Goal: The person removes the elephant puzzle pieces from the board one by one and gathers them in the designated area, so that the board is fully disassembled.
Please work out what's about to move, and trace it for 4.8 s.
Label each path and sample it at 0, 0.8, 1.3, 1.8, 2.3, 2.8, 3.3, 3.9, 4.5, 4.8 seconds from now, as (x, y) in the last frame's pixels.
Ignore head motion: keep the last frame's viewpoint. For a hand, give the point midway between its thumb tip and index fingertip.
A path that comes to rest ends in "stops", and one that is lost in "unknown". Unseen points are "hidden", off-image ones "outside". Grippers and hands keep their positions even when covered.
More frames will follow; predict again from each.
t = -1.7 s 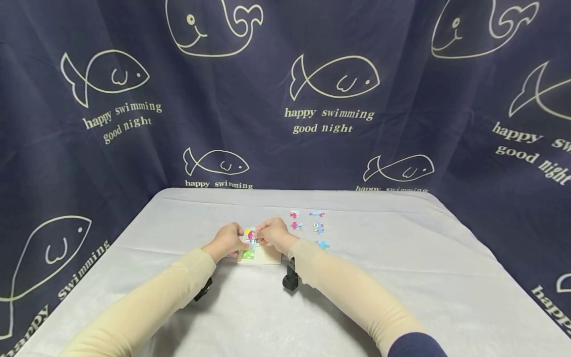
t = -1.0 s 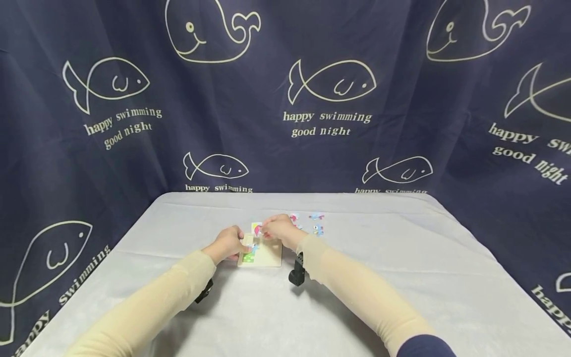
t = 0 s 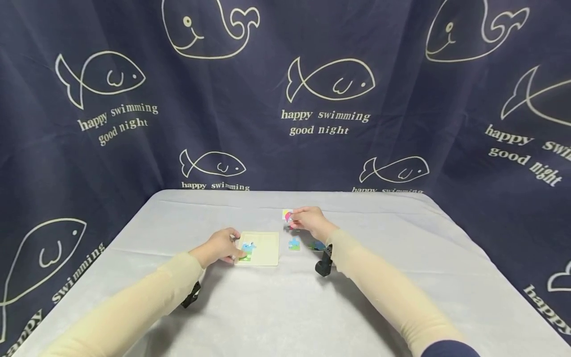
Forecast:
pink and yellow puzzle piece: (288, 216) (325, 207) (335, 213) stops
right hand: (297, 217) (335, 209) (345, 215) (343, 215) (346, 214) (337, 207) (316, 208) (285, 216) (263, 238) (259, 244)

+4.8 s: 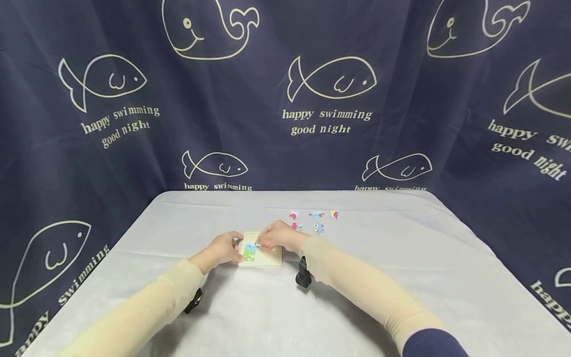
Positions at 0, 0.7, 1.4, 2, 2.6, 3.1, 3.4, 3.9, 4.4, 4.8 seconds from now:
light blue puzzle piece: (252, 248) (251, 247) (250, 245) (254, 240) (276, 227) (300, 213) (312, 209) (330, 210) (338, 217) (339, 226)
right hand: (262, 244) (262, 249) (260, 244) (264, 238) (285, 226) (311, 212) (322, 209) (340, 210) (348, 217) (349, 224)

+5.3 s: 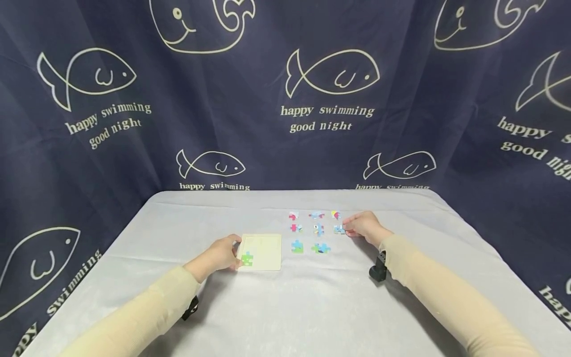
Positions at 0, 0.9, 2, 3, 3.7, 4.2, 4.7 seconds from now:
right hand: (350, 227) (342, 225) (284, 237) (257, 257) stops

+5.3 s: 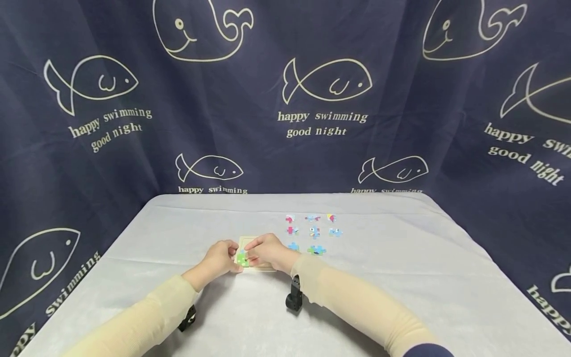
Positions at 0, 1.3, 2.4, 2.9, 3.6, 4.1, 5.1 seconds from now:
green puzzle piece: (243, 259) (276, 239) (303, 236) (316, 236) (334, 243) (338, 248) (339, 250)
right hand: (250, 255) (284, 236) (313, 232) (326, 234) (343, 240) (346, 245) (351, 237)

